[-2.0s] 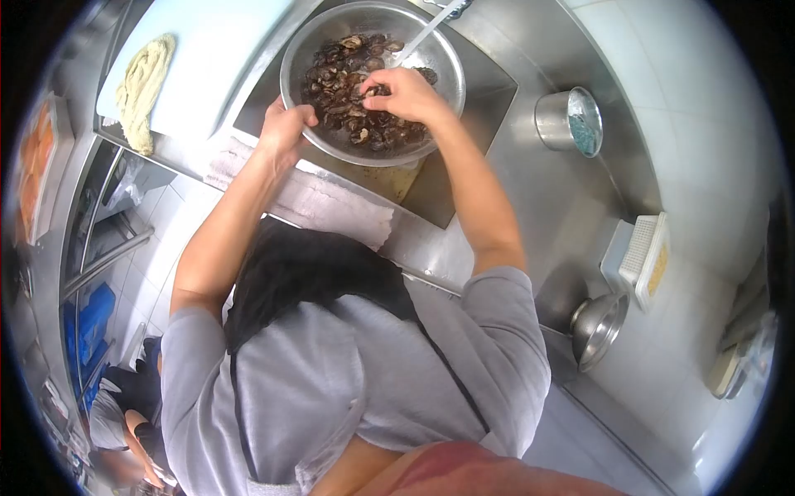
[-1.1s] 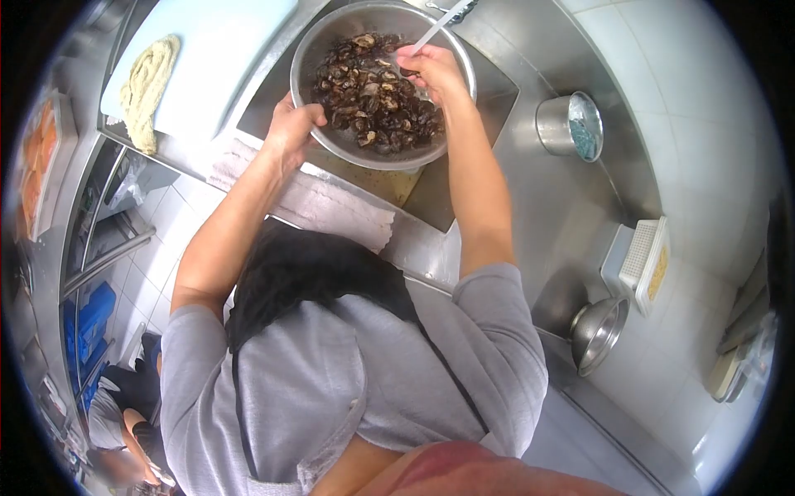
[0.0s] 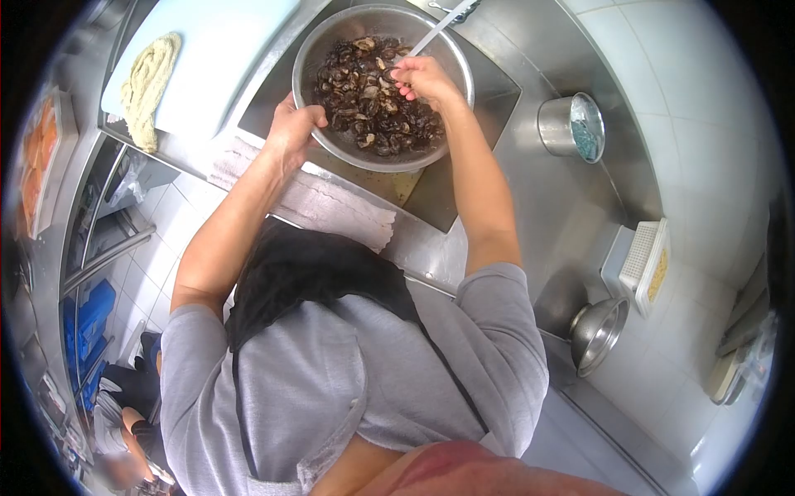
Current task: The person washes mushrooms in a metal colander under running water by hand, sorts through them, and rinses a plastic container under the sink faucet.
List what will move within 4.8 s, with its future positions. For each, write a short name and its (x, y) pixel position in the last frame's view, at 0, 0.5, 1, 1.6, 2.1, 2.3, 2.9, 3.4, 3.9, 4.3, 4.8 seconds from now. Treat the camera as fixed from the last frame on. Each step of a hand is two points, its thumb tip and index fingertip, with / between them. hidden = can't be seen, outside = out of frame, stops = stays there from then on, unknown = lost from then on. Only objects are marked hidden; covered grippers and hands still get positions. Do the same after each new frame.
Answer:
metal colander: (383, 88) (383, 88) (380, 91) (381, 89) (380, 92) (376, 95) (394, 87) (379, 93) (376, 89) (378, 76) (380, 69)
pile of dark brown mushrooms: (375, 97) (373, 98) (370, 101) (371, 99) (365, 102) (366, 104) (380, 96) (370, 103) (370, 101) (365, 85) (369, 74)
left hand: (324, 118)/(323, 98) (325, 118)/(323, 99) (325, 123)/(323, 101) (323, 119)/(321, 100) (321, 126)/(322, 97) (316, 127)/(317, 99) (336, 112)/(335, 95) (323, 122)/(322, 101) (319, 122)/(318, 98) (321, 109)/(320, 91) (325, 101)/(322, 85)
right hand: (390, 75)/(393, 76) (396, 67)/(393, 55) (400, 73)/(396, 63) (398, 64)/(393, 60) (363, 56)/(362, 46) (362, 60)/(363, 59) (406, 47)/(406, 49) (382, 86)/(378, 74) (399, 53)/(393, 56) (343, 129)/(339, 90) (369, 125)/(358, 94)

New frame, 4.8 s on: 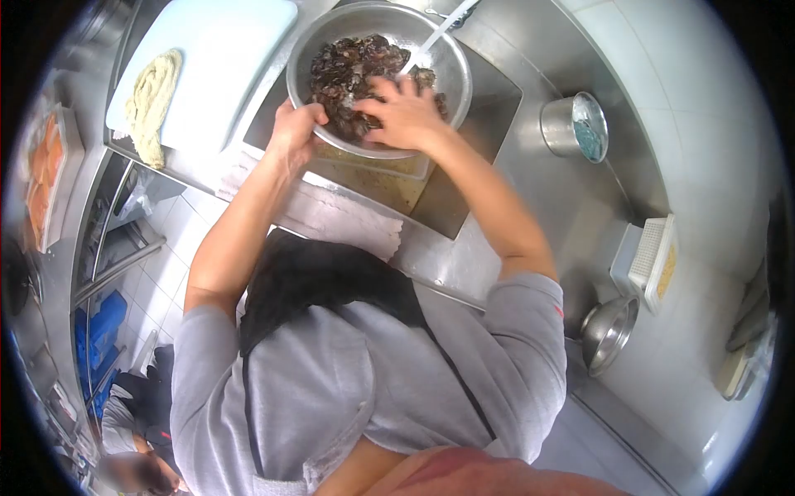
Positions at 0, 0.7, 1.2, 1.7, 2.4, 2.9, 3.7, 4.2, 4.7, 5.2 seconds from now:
metal colander: (379, 79) (396, 87) (391, 84) (390, 88) (405, 82) (403, 98) (411, 85) (410, 85) (400, 96) (390, 84)
pile of dark brown mushrooms: (369, 84) (389, 85) (396, 86) (388, 94) (403, 87) (393, 108) (392, 93) (407, 96) (393, 108) (370, 96)
left hand: (327, 114)/(323, 97) (337, 115)/(338, 96) (335, 113)/(335, 95) (340, 119)/(336, 103) (349, 106)/(348, 92) (346, 124)/(345, 109) (358, 104)/(356, 85) (356, 103)/(355, 89) (345, 119)/(344, 100) (338, 114)/(334, 94)
right hand: (371, 136)/(359, 105) (353, 129)/(347, 102) (372, 137)/(360, 114) (395, 119)/(377, 84) (356, 107)/(360, 74) (376, 87)/(384, 64) (390, 53)/(402, 46) (369, 98)/(372, 71) (389, 88)/(387, 67) (379, 133)/(398, 86)

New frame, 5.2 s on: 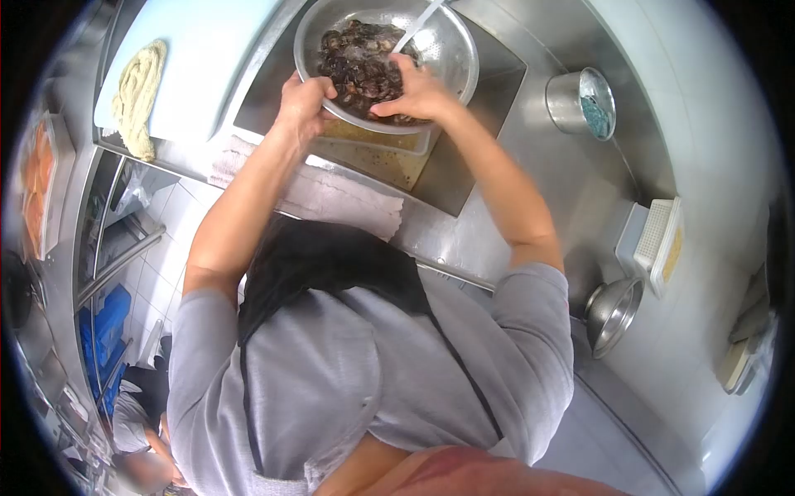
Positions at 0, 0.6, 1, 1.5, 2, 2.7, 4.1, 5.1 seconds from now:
metal colander: (386, 57) (386, 56) (391, 58) (398, 64) (416, 77) (398, 66) (396, 63) (383, 65)
pile of dark brown mushrooms: (366, 71) (377, 66) (378, 65) (386, 62) (410, 89) (398, 75) (390, 69) (366, 74)
left hand: (332, 91)/(328, 70) (329, 94)/(326, 76) (334, 96)/(331, 77) (337, 97)/(335, 80) (349, 105)/(348, 86) (338, 95)/(335, 75) (337, 92)/(333, 75) (326, 101)/(323, 78)
right hand: (377, 109)/(395, 60) (423, 65)/(415, 44) (409, 100)/(404, 85) (389, 97)/(371, 67) (349, 44)/(361, 39) (392, 92)/(384, 90) (350, 107)/(355, 72) (418, 106)/(414, 63)

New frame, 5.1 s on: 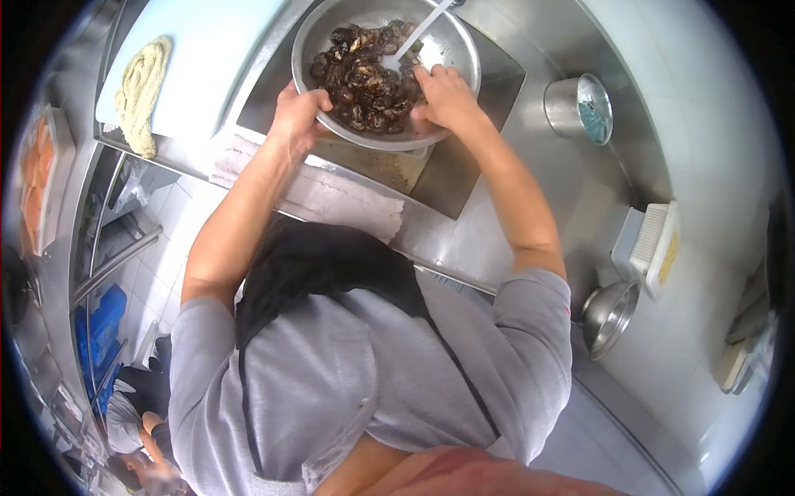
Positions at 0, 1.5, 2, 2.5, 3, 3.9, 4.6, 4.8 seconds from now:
metal colander: (386, 68) (427, 99) (425, 89) (407, 77) (390, 67) (396, 73) (389, 80) (389, 80)
pile of dark brown mushrooms: (368, 77) (419, 106) (412, 99) (407, 91) (389, 92) (384, 80) (378, 88) (378, 87)
left hand: (329, 102)/(326, 79) (340, 130)/(347, 110) (347, 120)/(351, 99) (338, 110)/(337, 94) (334, 97)/(331, 80) (341, 105)/(338, 87) (328, 108)/(324, 94) (326, 108)/(324, 92)
right hand: (419, 110)/(415, 67) (557, 261)/(565, 236) (420, 65)/(429, 38) (414, 89)/(399, 64) (389, 66)/(412, 41) (397, 86)/(390, 61) (404, 74)/(398, 63) (409, 84)/(403, 74)

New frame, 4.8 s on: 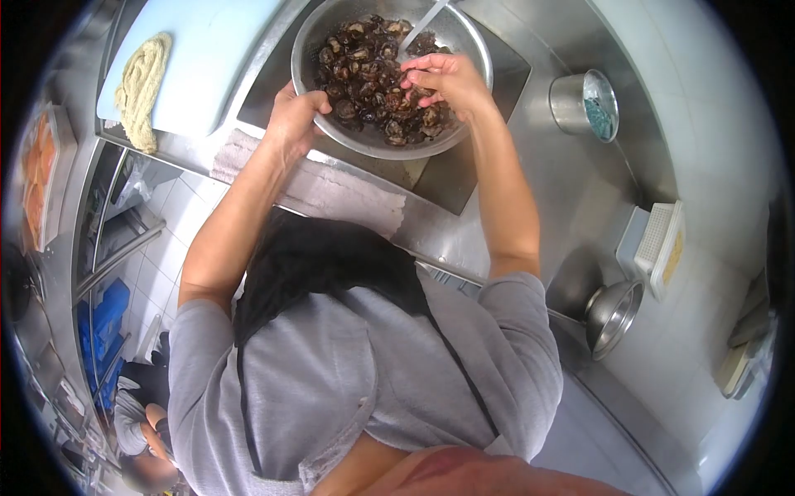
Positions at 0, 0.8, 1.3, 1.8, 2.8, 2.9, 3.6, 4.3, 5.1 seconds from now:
metal colander: (391, 73) (395, 73) (395, 57) (383, 53) (383, 68) (381, 63) (390, 40) (395, 66) (382, 56)
pile of dark brown mushrooms: (380, 81) (382, 85) (388, 68) (378, 66) (379, 86) (374, 80) (379, 51) (396, 77) (380, 61)
left hand: (327, 102)/(324, 86) (329, 106)/(328, 86) (336, 89)/(332, 69) (324, 87)/(319, 72) (326, 100)/(324, 78) (325, 96)/(321, 74) (333, 74)/(329, 59) (335, 95)/(335, 74) (327, 92)/(323, 76)
right hand: (412, 77)/(405, 68) (423, 56)/(407, 56) (344, 34)/(363, 21) (408, 45)/(406, 31) (392, 54)/(411, 50) (392, 75)/(420, 73) (412, 56)/(397, 38) (369, 102)/(359, 89) (382, 127)/(380, 123)

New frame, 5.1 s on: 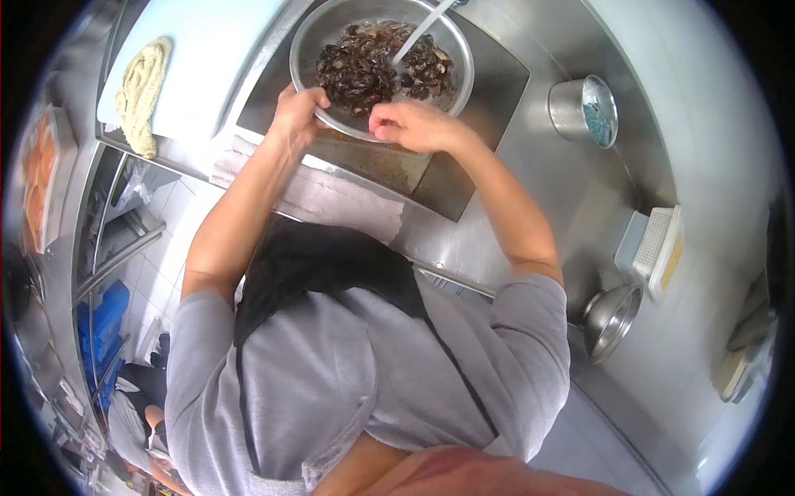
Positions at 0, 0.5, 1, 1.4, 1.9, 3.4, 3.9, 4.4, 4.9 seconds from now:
metal colander: (381, 63) (387, 65) (390, 62) (392, 73) (386, 78) (387, 80) (387, 81) (397, 79) (390, 70)
pile of dark brown mushrooms: (379, 68) (379, 71) (377, 73) (378, 77) (375, 83) (376, 86) (376, 87) (386, 85) (380, 74)
left hand: (326, 100)/(323, 83) (332, 104)/(328, 88) (343, 100)/(338, 86) (336, 106)/(332, 87) (330, 113)/(326, 93) (329, 114)/(326, 96) (328, 117)/(327, 96) (339, 109)/(336, 91) (333, 102)/(328, 87)
right hand: (381, 135)/(379, 131) (394, 65)/(384, 54) (369, 91)/(376, 58) (401, 71)/(395, 59) (407, 67)/(399, 53) (394, 37)/(391, 34) (387, 43)/(390, 41) (410, 43)/(409, 43) (395, 18)/(408, 12)

